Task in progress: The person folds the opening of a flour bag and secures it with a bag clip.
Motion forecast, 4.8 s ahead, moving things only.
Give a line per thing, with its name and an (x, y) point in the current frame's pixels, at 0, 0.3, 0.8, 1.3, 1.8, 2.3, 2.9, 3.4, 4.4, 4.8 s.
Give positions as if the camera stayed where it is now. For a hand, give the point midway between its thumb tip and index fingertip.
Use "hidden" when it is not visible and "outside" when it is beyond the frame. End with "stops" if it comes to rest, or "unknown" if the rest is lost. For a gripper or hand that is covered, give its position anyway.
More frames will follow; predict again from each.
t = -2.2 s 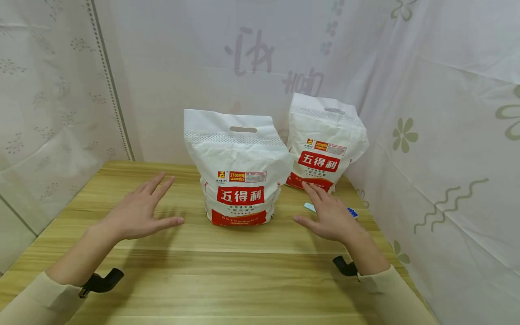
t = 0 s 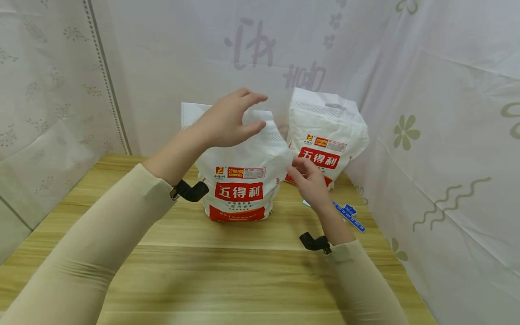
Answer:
left hand: (275, 112) (273, 112) (272, 121) (261, 128) (262, 128) (266, 130) (268, 139) (266, 137) (265, 143) (264, 147)
right hand: (297, 163) (297, 161) (296, 160) (295, 159) (293, 161) (298, 163) (299, 164) (293, 163) (283, 167) (281, 167)

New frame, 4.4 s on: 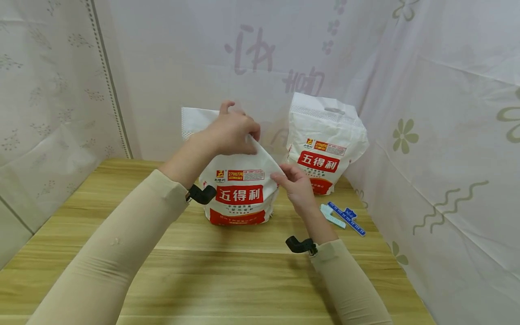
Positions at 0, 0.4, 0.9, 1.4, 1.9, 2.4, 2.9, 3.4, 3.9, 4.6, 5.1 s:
left hand: (264, 147) (264, 151) (262, 150) (261, 153) (260, 155) (260, 155) (260, 157) (261, 157) stops

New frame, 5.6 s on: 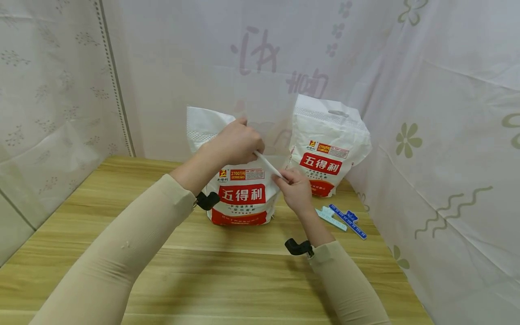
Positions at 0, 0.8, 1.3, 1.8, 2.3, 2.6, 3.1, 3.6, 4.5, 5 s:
left hand: (267, 157) (269, 156) (269, 160) (271, 161) (270, 159) (269, 160) (268, 154) (267, 145) (271, 146) (252, 128)

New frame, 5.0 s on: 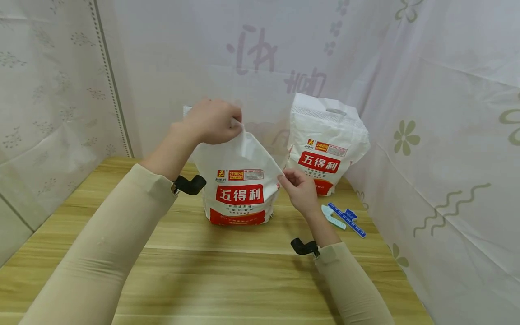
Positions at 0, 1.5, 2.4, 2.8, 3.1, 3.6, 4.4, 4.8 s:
left hand: (248, 127) (250, 138) (258, 137) (267, 149) (267, 147) (267, 148) stops
right hand: (288, 175) (288, 175) (288, 174) (287, 175) (286, 173) (274, 162) stops

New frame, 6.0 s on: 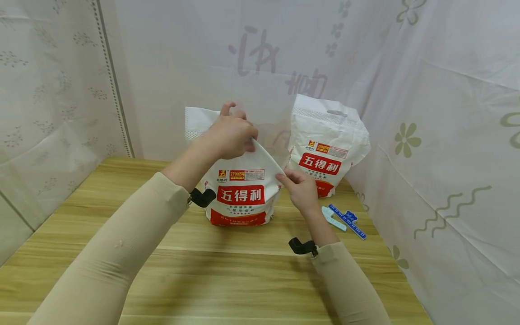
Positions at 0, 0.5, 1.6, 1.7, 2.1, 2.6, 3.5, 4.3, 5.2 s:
light teal bag clip: (329, 218) (329, 218) (329, 218) (329, 218) (329, 218) (329, 218) (327, 221) (326, 222) (326, 196)
right hand: (286, 174) (289, 177) (296, 182) (303, 183) (333, 195) (341, 209) (335, 215) (333, 220) (336, 191)

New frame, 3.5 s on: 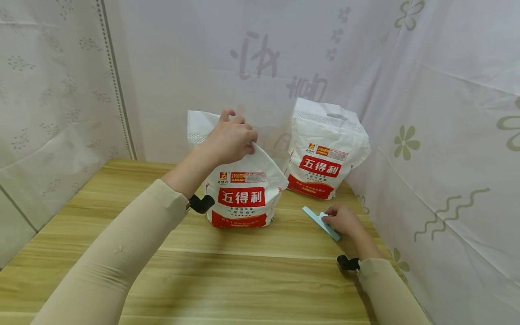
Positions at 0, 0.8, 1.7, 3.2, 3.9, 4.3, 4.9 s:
light teal bag clip: (322, 223) (320, 224) (319, 198) (325, 179) (321, 163) (314, 156) (293, 145)
right hand: (335, 217) (333, 222) (336, 193) (338, 175) (334, 161) (325, 154) (308, 143)

